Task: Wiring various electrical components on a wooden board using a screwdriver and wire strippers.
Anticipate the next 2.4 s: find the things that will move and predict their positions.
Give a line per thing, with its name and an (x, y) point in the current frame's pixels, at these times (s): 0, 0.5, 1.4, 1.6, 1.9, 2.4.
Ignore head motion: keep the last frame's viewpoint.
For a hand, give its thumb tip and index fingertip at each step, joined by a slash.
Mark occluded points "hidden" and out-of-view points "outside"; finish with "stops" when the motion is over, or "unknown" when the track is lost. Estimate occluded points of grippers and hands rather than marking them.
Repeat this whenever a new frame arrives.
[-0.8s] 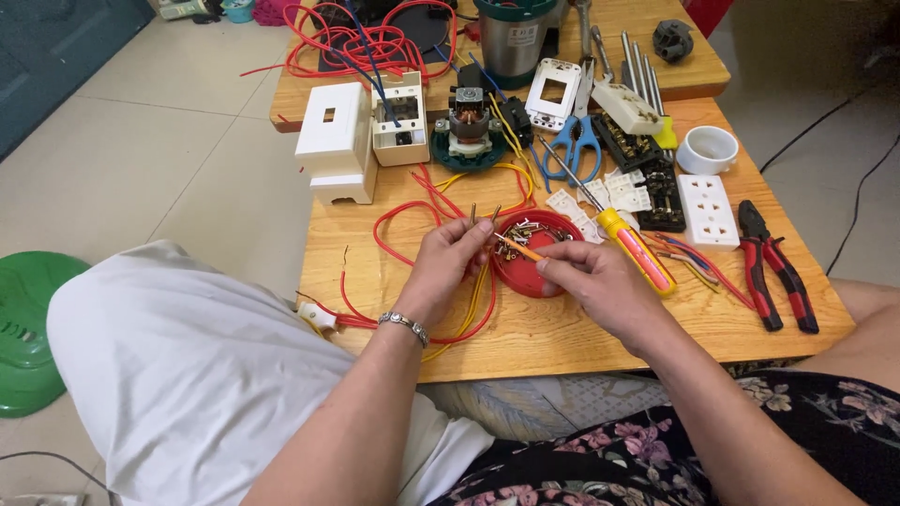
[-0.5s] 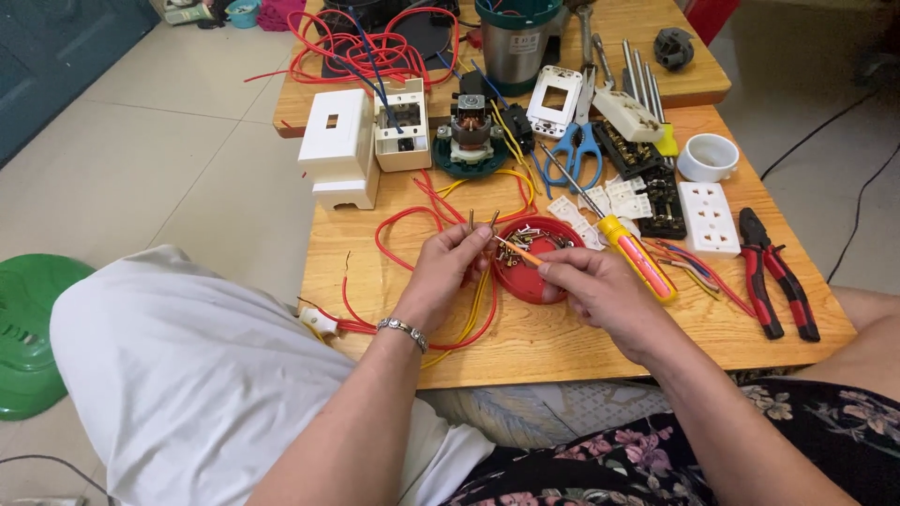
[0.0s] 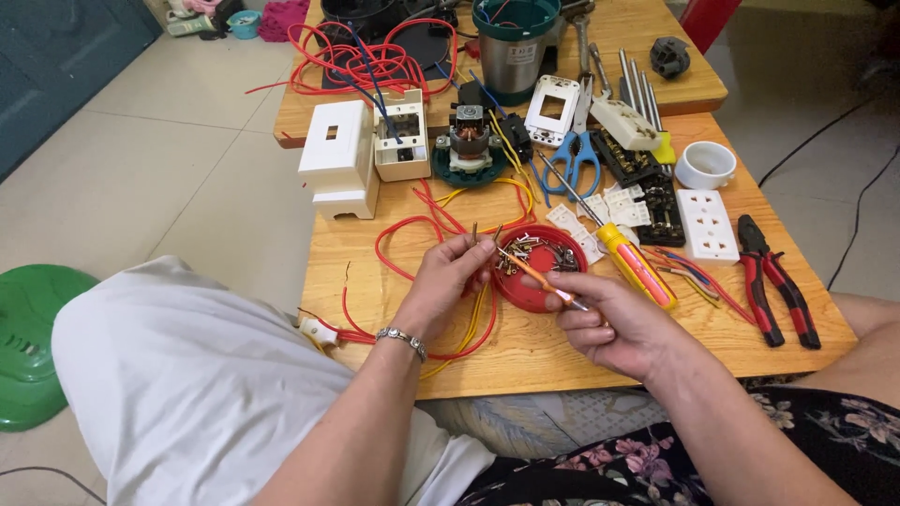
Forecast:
right hand: (550, 275)/(539, 285) (538, 282)/(534, 266) (538, 281)/(525, 261) stops

